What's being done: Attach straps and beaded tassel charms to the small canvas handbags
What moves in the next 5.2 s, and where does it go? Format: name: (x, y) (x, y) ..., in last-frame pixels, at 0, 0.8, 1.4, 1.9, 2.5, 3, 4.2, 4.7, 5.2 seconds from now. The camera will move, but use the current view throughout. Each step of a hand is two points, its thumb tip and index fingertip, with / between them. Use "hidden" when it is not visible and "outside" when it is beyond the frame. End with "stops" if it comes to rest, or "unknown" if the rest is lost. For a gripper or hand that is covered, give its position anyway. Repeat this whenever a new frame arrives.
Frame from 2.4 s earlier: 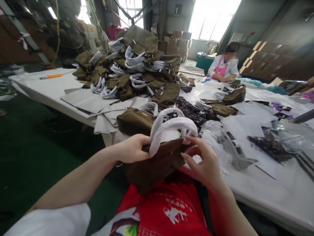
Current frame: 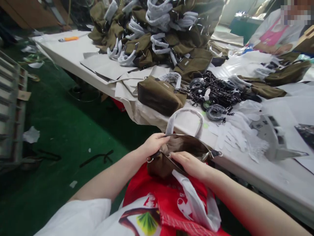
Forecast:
olive canvas handbag with wrapped handles: (177, 157) (174, 162) (173, 158) (179, 150) (177, 150) (176, 151) (177, 151) (171, 152) (169, 155)
small green tag: hidden hidden hidden (205, 110) (204, 110) (200, 119) (212, 115) hidden hidden
left hand: (173, 138)/(174, 140) (180, 146)/(181, 150) (173, 142)/(180, 142) (171, 138)/(179, 137) (169, 137)/(178, 136) (169, 139)/(178, 138) (170, 139)/(175, 140) (173, 135)/(174, 138) (175, 134)/(173, 139)
right hand: (171, 153)/(168, 165) (180, 155)/(179, 161) (177, 157)/(175, 157) (211, 114)/(208, 115) (205, 111)/(204, 109) (197, 115)/(201, 121) (214, 109)/(218, 119) (185, 141)/(177, 143) (179, 144)/(179, 146)

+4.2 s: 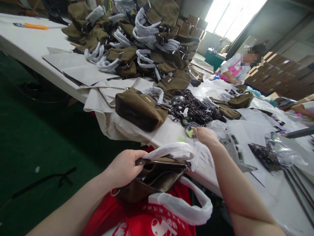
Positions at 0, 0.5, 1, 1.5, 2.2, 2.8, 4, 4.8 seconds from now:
olive canvas handbag with wrapped handles: (152, 178) (145, 182) (143, 182) (152, 185) (149, 177) (157, 170) (168, 169) (186, 180)
left hand: (146, 164)/(152, 164) (150, 159)/(151, 161) (151, 159)/(149, 163) (161, 167)/(157, 172) (151, 158)/(151, 162) (143, 167)/(152, 154) (201, 176)/(193, 182) (216, 178)/(211, 178)
right hand: (191, 127)/(194, 137) (160, 170)/(153, 171) (156, 167)/(156, 169) (154, 165)/(153, 169) (142, 184)/(143, 195) (155, 162)/(153, 170) (186, 177)/(182, 180) (222, 184)/(219, 185)

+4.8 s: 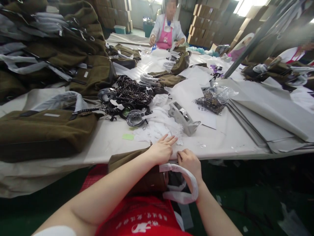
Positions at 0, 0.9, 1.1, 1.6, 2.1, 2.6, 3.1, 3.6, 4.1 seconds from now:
olive canvas handbag with wrapped handles: (145, 176) (125, 175) (110, 179) (84, 195) (83, 210) (80, 210) (89, 206) (89, 200) (85, 197)
small white paper strip: hidden hidden hidden (137, 164) (108, 175) (104, 175) (108, 171) (104, 160) (105, 161)
left hand: (171, 154)/(169, 155) (164, 180)/(167, 173) (147, 175)/(151, 172) (134, 178)/(139, 171) (102, 170)/(112, 176) (99, 168)/(111, 176) (98, 173)/(112, 170) (93, 167)/(100, 167) (95, 167)/(103, 168)
right hand: (179, 155)/(178, 157) (194, 174)/(194, 175) (176, 177)/(176, 181) (141, 173)/(128, 167) (115, 186)/(119, 200) (113, 185)/(115, 197) (113, 178)/(119, 187) (108, 167)/(100, 164) (105, 166)/(101, 158)

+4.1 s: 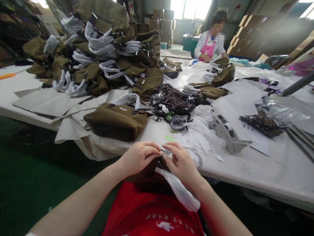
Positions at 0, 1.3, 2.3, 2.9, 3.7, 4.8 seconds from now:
olive canvas handbag with wrapped handles: (152, 176) (153, 171) (154, 171) (152, 170) (153, 174) (160, 179)
coiled strap in plastic wrap: (179, 123) (163, 132) (160, 132) (154, 131) (158, 134) (158, 134)
left hand: (159, 155)/(163, 157) (153, 138)/(161, 130) (154, 144)/(155, 144) (152, 136)/(149, 140) (159, 150)/(161, 153) (159, 150)/(160, 154)
right hand: (166, 157)/(161, 150) (162, 155)/(161, 160) (155, 146)/(155, 148) (160, 146)/(162, 142) (160, 153)/(157, 156) (160, 152)/(163, 160)

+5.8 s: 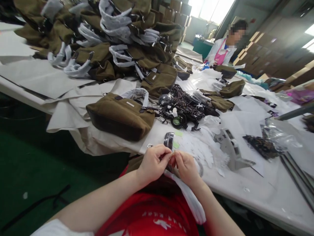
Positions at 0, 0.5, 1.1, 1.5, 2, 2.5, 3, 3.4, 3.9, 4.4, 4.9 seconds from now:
olive canvas handbag with wrapped handles: (159, 184) (161, 180) (157, 174) (159, 175) (160, 176) (142, 170) stops
beaded tassel charm: hidden hidden hidden hidden (189, 108) (215, 172) (202, 203) (196, 203) (198, 201) (200, 210) (201, 222)
left hand: (172, 154)/(172, 161) (170, 150)/(171, 148) (142, 157)/(147, 152) (152, 150)/(155, 137) (155, 158)/(161, 153) (198, 174)/(197, 153) (198, 194)/(193, 195) (199, 201)/(193, 202) (195, 205)/(207, 195) (197, 205)/(198, 206) (190, 200)/(189, 205)
right hand: (175, 152)/(172, 166) (179, 141)/(173, 148) (186, 110)/(187, 111) (201, 94)/(197, 99) (187, 109)/(186, 111) (220, 177)/(205, 170) (211, 201)/(207, 212) (217, 201)/(213, 197) (201, 214)/(198, 219) (207, 208)/(204, 218) (201, 203)/(199, 215)

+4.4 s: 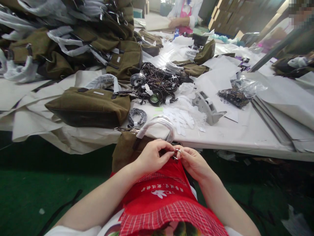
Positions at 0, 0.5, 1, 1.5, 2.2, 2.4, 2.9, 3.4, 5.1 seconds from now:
olive canvas handbag with wrapped handles: (132, 151) (132, 151) (141, 158) (139, 159) (139, 156) (140, 158) (145, 158) (151, 149) (119, 163)
olive canvas handbag with charm: (89, 108) (89, 108) (89, 108) (89, 108) (89, 108) (89, 108) (89, 108) (89, 108) (104, 103)
beaded tassel charm: (176, 155) (179, 164) (175, 163) (165, 159) (162, 155) (164, 156) (165, 156) (159, 151) (3, 227)
left hand: (173, 153)/(175, 154) (169, 153)/(169, 156) (170, 139)/(171, 139) (160, 140)/(159, 141) (161, 136)/(155, 142) (160, 141)/(157, 143) (153, 143)/(150, 148) (148, 158)/(142, 160) outside
right hand: (180, 152)/(179, 160) (176, 151)/(176, 160) (171, 149)/(173, 157) (162, 148)/(162, 153) (159, 144)/(159, 148) (162, 144)/(162, 149) (166, 143)/(164, 149) (168, 134)/(170, 124) (116, 78)/(121, 68)

